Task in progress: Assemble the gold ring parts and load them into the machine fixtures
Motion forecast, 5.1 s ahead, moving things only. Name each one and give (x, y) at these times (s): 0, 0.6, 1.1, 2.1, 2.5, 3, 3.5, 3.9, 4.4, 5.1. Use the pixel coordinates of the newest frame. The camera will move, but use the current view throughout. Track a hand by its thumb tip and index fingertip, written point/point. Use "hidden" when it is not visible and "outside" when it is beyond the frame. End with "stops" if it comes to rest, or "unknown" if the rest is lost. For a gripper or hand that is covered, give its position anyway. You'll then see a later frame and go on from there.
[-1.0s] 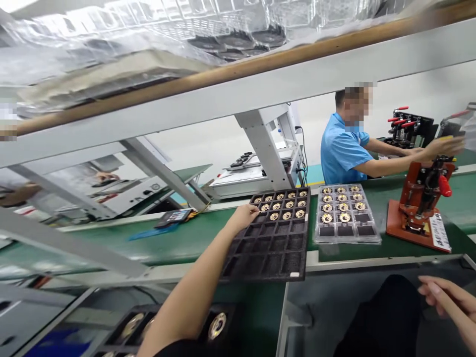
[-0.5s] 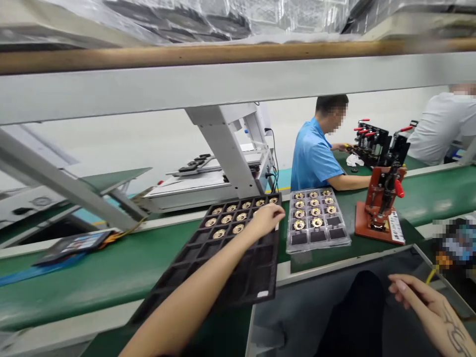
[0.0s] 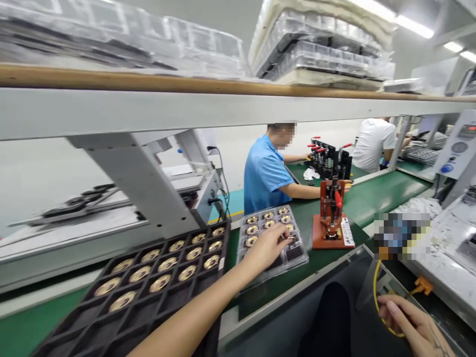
gold watch case: (283, 236) (440, 288) outside hidden outside outside outside stops
gold watch case: hidden outside outside outside outside outside outside outside (453, 329) (442, 323)
clear plastic strip of brown discs: hidden hidden outside outside outside outside outside outside (468, 335) outside
left hand: (290, 240)/(288, 243) (445, 295)/(442, 301) outside outside outside outside outside outside (434, 343)/(448, 336) (425, 338)/(433, 332)
right hand: (388, 298)/(377, 302) (430, 299)/(427, 279) outside unknown

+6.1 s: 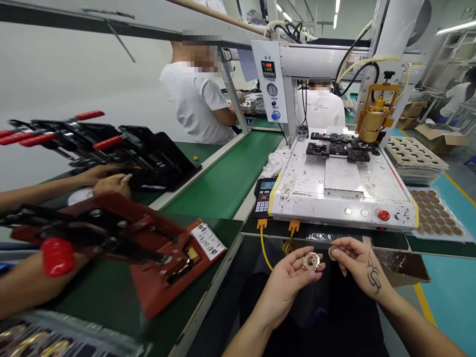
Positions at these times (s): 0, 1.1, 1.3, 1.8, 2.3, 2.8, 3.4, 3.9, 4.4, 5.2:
gold watch case: (312, 262) (315, 274) (316, 275) (317, 275) (306, 270) (282, 277) (244, 248) (202, 258) (184, 255) (171, 281)
gold watch case: (178, 271) (178, 271) (178, 271) (178, 271) (178, 271) (178, 271) (178, 271) (178, 271) (120, 308) hidden
round brown disc: (333, 253) (317, 276) (317, 276) (318, 276) (306, 269) (282, 278) (241, 250) (199, 259) (182, 256) (161, 288)
red-handled toggle press lever: (57, 256) (57, 256) (57, 256) (57, 256) (57, 256) (57, 256) (67, 262) (9, 175) (9, 175) (23, 156)
left hand: (318, 271)/(313, 250) (311, 275)/(319, 257) (313, 277)/(320, 259) (318, 282)/(321, 262) (305, 277)/(303, 248) (285, 278)/(287, 280) (97, 251)/(41, 309) (40, 264)/(43, 281) unknown
right hand: (331, 249)/(331, 249) (322, 270)/(329, 280) (322, 269)/(329, 280) (322, 272)/(329, 282) (312, 273)/(313, 274) (288, 291)/(276, 271) (248, 257)/(239, 238) (203, 265)/(198, 254) (185, 267)/(188, 260) outside/(1, 192)

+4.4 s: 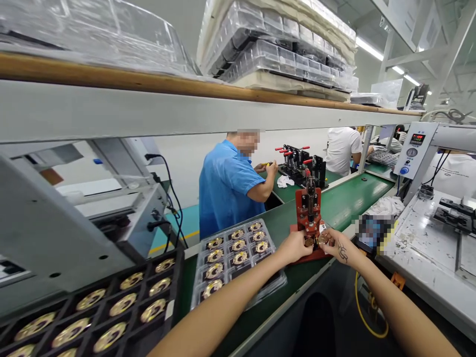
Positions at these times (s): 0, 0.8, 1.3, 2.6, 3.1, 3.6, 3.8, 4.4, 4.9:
gold watch case: (323, 236) (312, 246) (312, 246) (312, 246) (312, 246) (312, 246) (312, 246) (312, 246) hidden
gold watch case: (300, 243) (268, 241) (279, 259) outside outside outside hidden hidden hidden
gold watch case: (213, 290) (213, 290) (213, 290) (213, 290) (213, 290) (231, 270) (319, 275) (468, 301) outside
round brown disc: (323, 236) (311, 246) (311, 246) (311, 246) (311, 246) (311, 246) hidden hidden hidden
red-handled toggle press lever: (308, 172) (315, 166) (315, 208) (316, 210) (316, 210) (316, 210) (316, 210) (316, 210) hidden
right hand: (320, 244)/(320, 241) (316, 166)/(311, 177) (321, 227)/(309, 221) (326, 307)/(321, 296) (338, 313)/(333, 301) (359, 311)/(352, 311) (356, 301)/(348, 280) (475, 318)/(474, 296) outside

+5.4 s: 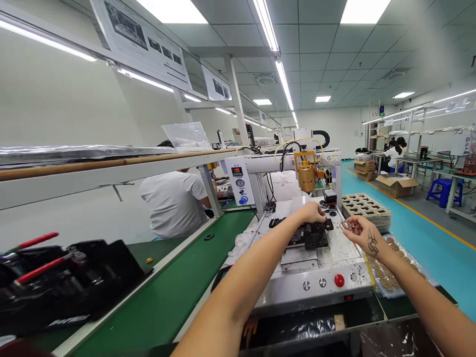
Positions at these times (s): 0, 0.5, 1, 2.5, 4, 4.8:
gold watch case: (325, 218) (289, 226) (266, 276) outside (300, 346) outside
gold watch case: (346, 225) (321, 223) (322, 221) (315, 214) (315, 214) hidden
round brown disc: hidden hidden hidden (324, 331) (328, 333) outside
clear plastic strip of brown discs: (309, 326) (309, 326) (309, 326) (298, 337) (307, 327) (307, 327)
left hand: (327, 217)/(324, 214) (293, 237)/(294, 228) (268, 290)/(272, 273) outside/(330, 353) outside/(308, 343) outside
right hand: (343, 230)/(345, 224) (320, 225)/(321, 224) (325, 223)/(326, 222) (336, 339)/(326, 331) (327, 331)/(322, 322) outside

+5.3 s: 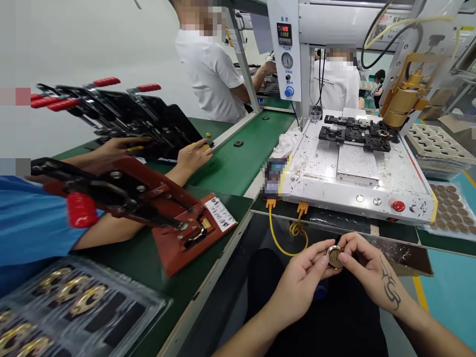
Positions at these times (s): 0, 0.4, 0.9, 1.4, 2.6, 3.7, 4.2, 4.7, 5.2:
gold watch case: (335, 257) (335, 258) (333, 256) (318, 250) (224, 217) (180, 246) stops
gold watch case: (196, 239) (196, 239) (196, 239) (196, 239) (196, 239) outside outside (89, 355) outside
round brown disc: hidden hidden hidden hidden (161, 252) outside hidden outside hidden
round brown disc: (336, 258) (336, 259) (333, 255) (318, 251) (225, 217) (180, 245) stops
red-handled toggle press lever: (81, 209) (81, 209) (81, 209) (81, 209) (81, 209) (81, 209) (59, 212) (73, 216) (73, 216)
left hand: (331, 257)/(337, 242) (334, 261)/(339, 243) (334, 265)/(336, 245) (319, 256)/(317, 255) outside/(2, 179) outside outside outside outside
right hand: (341, 253)/(346, 264) (341, 255)/(347, 265) (338, 258)/(339, 255) (320, 252)/(321, 246) (224, 226)/(220, 216) (142, 199)/(174, 208) outside outside outside

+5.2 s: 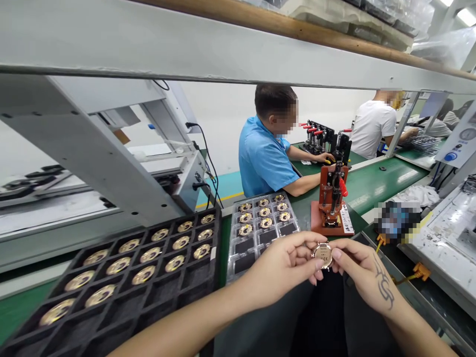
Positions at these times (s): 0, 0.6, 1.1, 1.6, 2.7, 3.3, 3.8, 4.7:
gold watch case: (323, 256) (334, 260) (344, 250) (361, 260) (371, 260) (374, 258) (377, 259) (380, 258)
round brown disc: (323, 256) (337, 260) (351, 250) (371, 261) (385, 261) (391, 261) (396, 263) (401, 262)
left hand: (331, 264)/(329, 245) (341, 271)/(340, 247) (356, 256)/(339, 254) (373, 258)/(360, 261) (386, 268)/(368, 268) (393, 268)/(370, 266) (398, 271)/(375, 268) (395, 273)/(381, 273)
right hand: (332, 251)/(321, 249) (344, 260)/(334, 256) (352, 260)/(348, 256) (372, 261)/(365, 264) (385, 265)/(374, 259) (390, 263)/(377, 256) (395, 265)/(379, 254) (397, 263)/(384, 251)

